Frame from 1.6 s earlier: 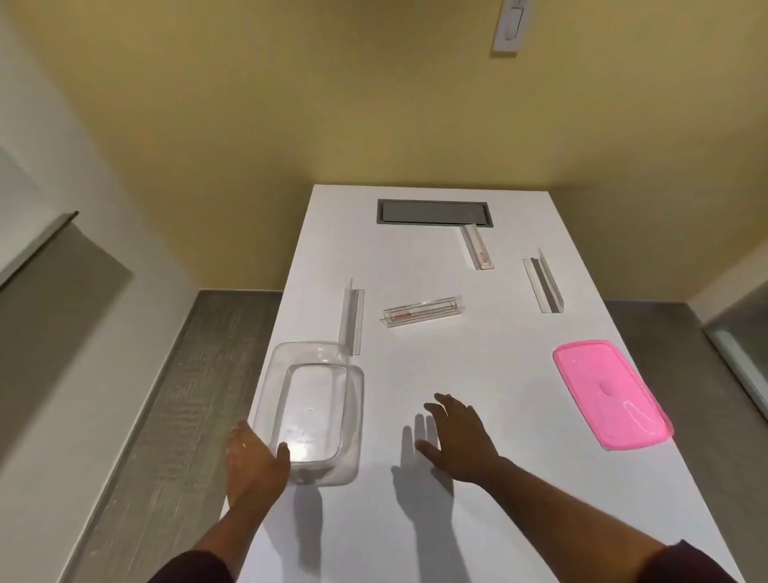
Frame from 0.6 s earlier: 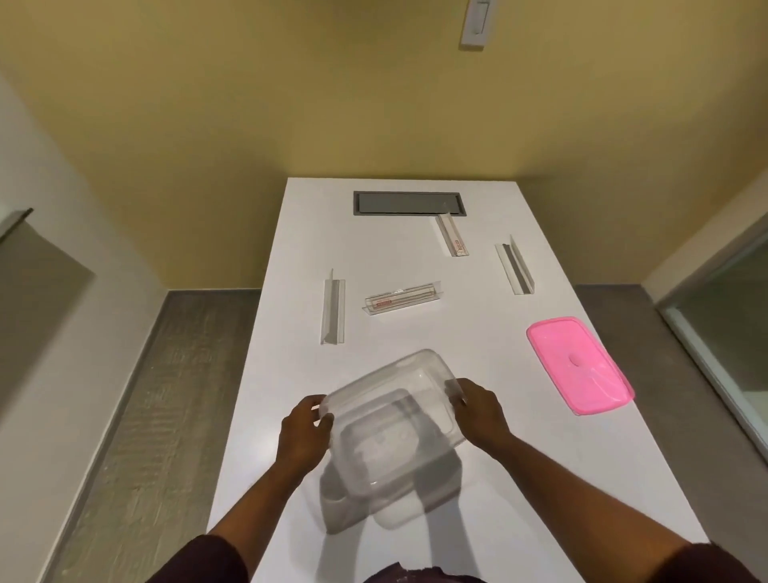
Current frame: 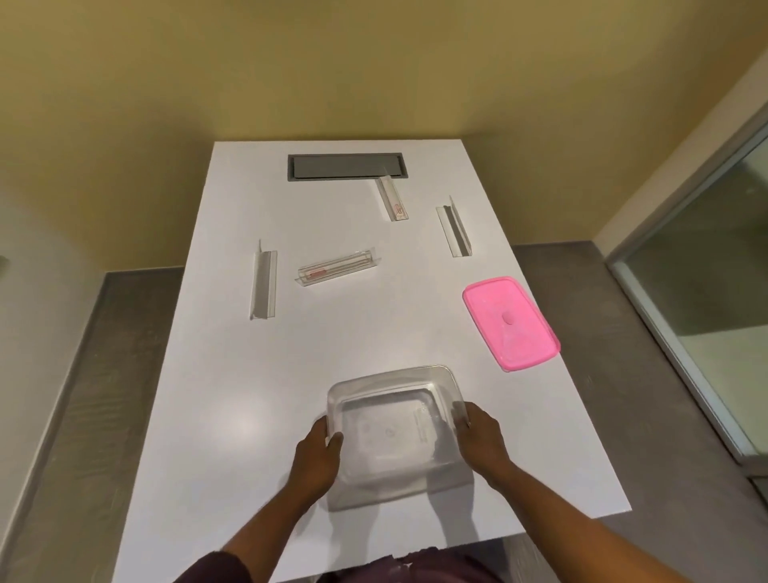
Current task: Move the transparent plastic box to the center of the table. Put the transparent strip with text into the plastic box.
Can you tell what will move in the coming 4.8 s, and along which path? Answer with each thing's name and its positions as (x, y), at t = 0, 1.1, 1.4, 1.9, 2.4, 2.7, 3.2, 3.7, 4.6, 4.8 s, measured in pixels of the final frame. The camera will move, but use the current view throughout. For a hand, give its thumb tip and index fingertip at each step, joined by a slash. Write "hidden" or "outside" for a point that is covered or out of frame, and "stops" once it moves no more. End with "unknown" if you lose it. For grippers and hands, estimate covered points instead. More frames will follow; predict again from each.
transparent plastic box: (396, 427) (384, 402) stops
transparent strip labeled DOG: (337, 267) (337, 267) (337, 267) (337, 267) (335, 266) (344, 267) (379, 336) (388, 411) (388, 429) (388, 430)
left hand: (336, 433)/(334, 415) (307, 393)/(296, 392) (286, 360)/(272, 359) (301, 275)/(289, 279) (308, 270)/(300, 266) (304, 276)/(295, 261) (331, 347)/(327, 330) (340, 416)/(333, 410) (337, 420)/(337, 421) (336, 423)/(336, 420)
right hand: (462, 408)/(460, 429) (430, 349)/(443, 345) (382, 303)/(389, 304) (364, 253)/(379, 253) (362, 259)/(362, 254) (384, 268)/(389, 249) (429, 334)/(425, 323) (441, 393)/(430, 385) (452, 402)/(443, 413) (447, 403)/(437, 413)

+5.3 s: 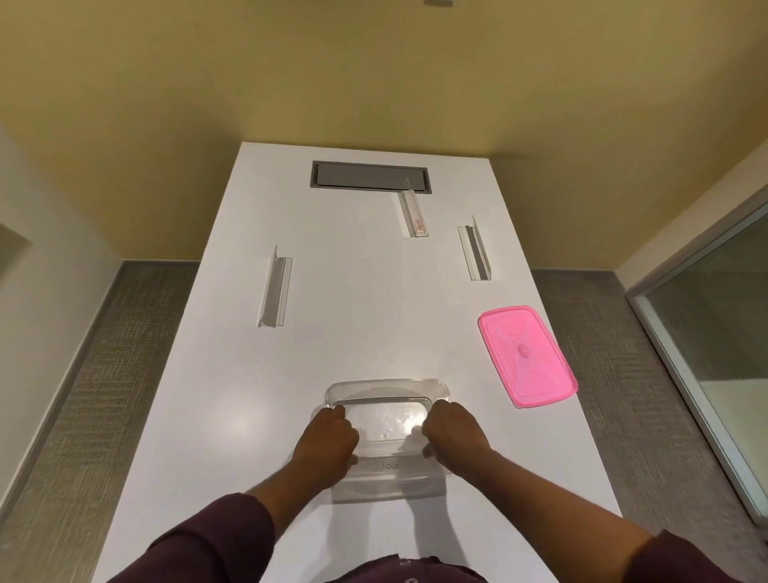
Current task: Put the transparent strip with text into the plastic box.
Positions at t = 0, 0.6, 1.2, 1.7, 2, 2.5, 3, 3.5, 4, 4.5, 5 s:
transparent strip labeled ELEPHANT: (275, 288) (275, 288) (274, 291) (276, 296) (294, 303) (375, 367) (397, 434) (389, 458) stops
left hand: (355, 453)/(345, 437) (258, 327)/(258, 330) (252, 319)/(258, 325) (260, 328)/(250, 330) (261, 339)/(251, 324) (331, 384)/(332, 353) (350, 436)/(358, 412) (346, 456)/(355, 438) (343, 455)/(350, 444) (375, 377)/(367, 384) (359, 330)/(348, 309)
right hand: (429, 448)/(435, 433) (342, 291)/(347, 298) (263, 260)/(279, 240) (281, 256)/(285, 250) (312, 271)/(314, 248) (410, 369)/(405, 341) (439, 437)/(434, 412) (439, 459)/(439, 447) (451, 456)/(446, 458) (425, 362)/(433, 370) (478, 285)/(482, 286)

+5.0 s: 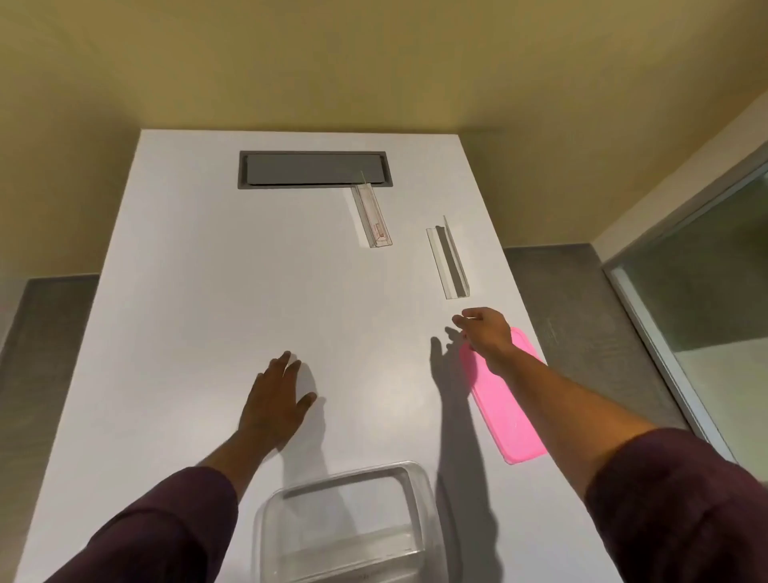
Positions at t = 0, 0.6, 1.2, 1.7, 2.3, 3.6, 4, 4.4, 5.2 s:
transparent strip with text: (449, 258) (450, 256) (440, 288) (373, 440) (355, 516) (352, 511) (349, 507) (350, 506) (347, 515)
left hand: (310, 393)/(294, 362) (304, 387)/(291, 352) (315, 387)/(291, 353) (332, 455)/(334, 403) (319, 553)/(308, 486) (283, 547)/(301, 528) outside/(284, 544) (278, 532)/(302, 499) (325, 484)/(326, 484)
right hand: (455, 319)/(460, 318) (463, 287)/(465, 296) (461, 317)/(451, 325) (410, 462)/(394, 474) (426, 566)/(375, 514) (409, 517)/(388, 504) (403, 507)/(385, 499) (424, 551)/(400, 525) (372, 486)/(378, 486)

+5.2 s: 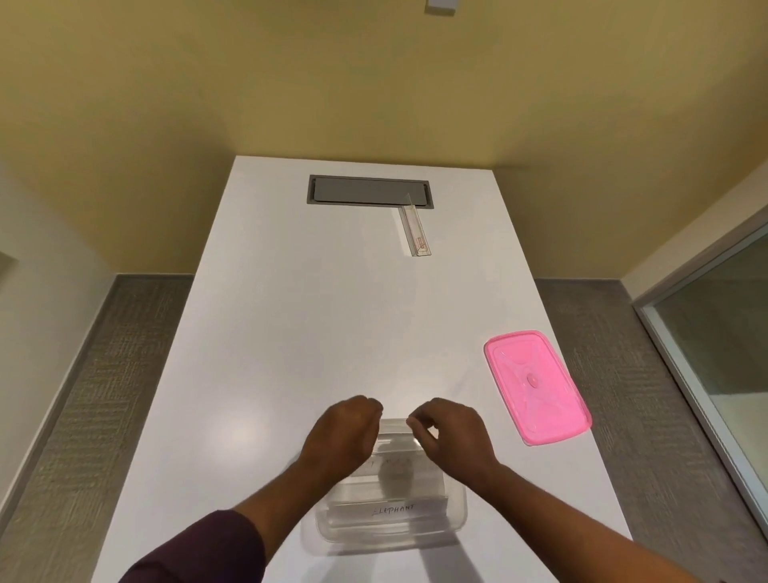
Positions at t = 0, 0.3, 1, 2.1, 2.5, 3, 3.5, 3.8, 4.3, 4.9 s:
transparent strip labeled SUPERMAN: (415, 230) (415, 230) (415, 230) (419, 227) (409, 279) (401, 358) (405, 438) (396, 469) (391, 464) (386, 460)
left hand: (376, 412)/(375, 417) (343, 370)/(349, 370) (336, 340)/(326, 316) (333, 344)/(326, 318) (342, 348)/(333, 310) (364, 364)/(369, 323) (371, 450)/(377, 410) (371, 484)/(375, 445) (358, 476)/(365, 446) (335, 456)/(352, 446)
right hand: (412, 421)/(416, 425) (424, 361)/(424, 366) (416, 272)/(422, 268) (424, 246)/(416, 242) (436, 289)/(434, 280) (445, 351)/(427, 349) (431, 432)/(427, 411) (430, 484)/(422, 447) (435, 471)/(422, 453) (444, 464)/(428, 460)

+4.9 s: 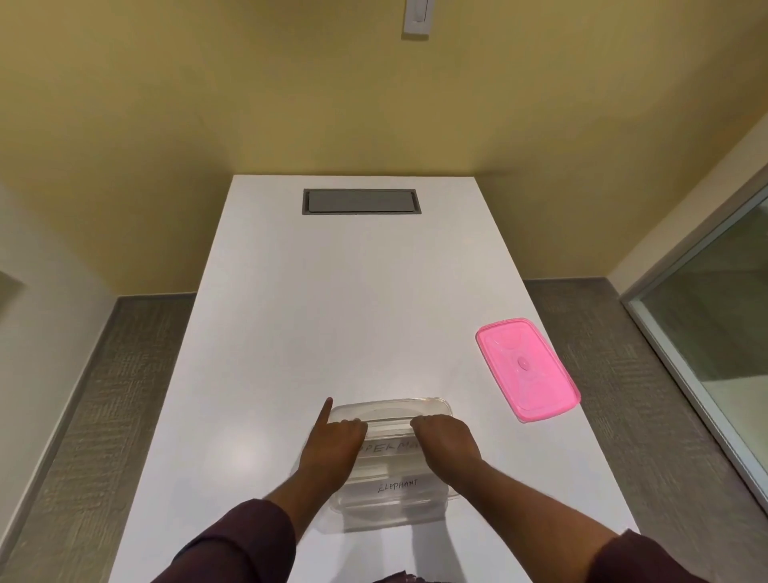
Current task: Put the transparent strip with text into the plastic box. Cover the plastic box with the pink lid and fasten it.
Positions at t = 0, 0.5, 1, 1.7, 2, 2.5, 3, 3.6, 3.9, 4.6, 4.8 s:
pink plastic lid: (527, 369) (527, 369) (527, 369) (527, 369) (527, 369) (527, 369) (525, 366) (530, 365) (524, 357) (479, 365) (456, 370)
left hand: (340, 434)/(355, 426) (336, 435)/(356, 428) (334, 439)/(354, 423) (354, 432)/(360, 422) (382, 402)/(385, 406) (448, 379)/(452, 381) (522, 396)/(513, 388) (521, 384)/(525, 383) (514, 360)/(516, 373) (444, 338)/(448, 350) (409, 361)/(415, 367)
right hand: (442, 437)/(427, 435) (439, 435)/(423, 436) (438, 437)/(420, 428) (425, 431)/(414, 421) (448, 404)/(443, 395) (531, 403)/(536, 388) (562, 389)/(573, 370) (572, 386)/(574, 371) (578, 377)/(583, 356) (540, 386)/(531, 375) (527, 401)/(511, 388)

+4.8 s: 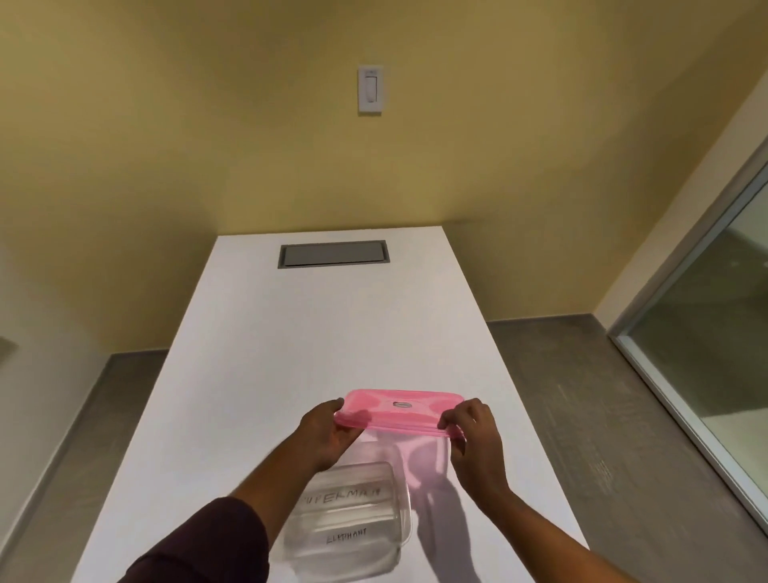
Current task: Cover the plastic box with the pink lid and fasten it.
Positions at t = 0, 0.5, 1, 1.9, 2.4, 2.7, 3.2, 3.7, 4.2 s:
pink plastic lid: (401, 411) (353, 422) (342, 451) (341, 502) (342, 495) stops
left hand: (348, 404)/(357, 410) (295, 437)/(304, 437) (271, 477)/(273, 436) (268, 499)/(267, 505) (271, 491)/(266, 503) (272, 494)/(264, 507) (274, 541)/(260, 535) (275, 527)/(264, 537) (280, 505)/(270, 499)
right hand: (465, 439)/(444, 427) (426, 465)/(412, 432) (401, 452)/(405, 435) (401, 490)/(402, 473) (400, 486)/(404, 470) (403, 484)/(405, 482) (396, 517)/(406, 509) (400, 511)/(411, 527) (394, 495)/(407, 506)

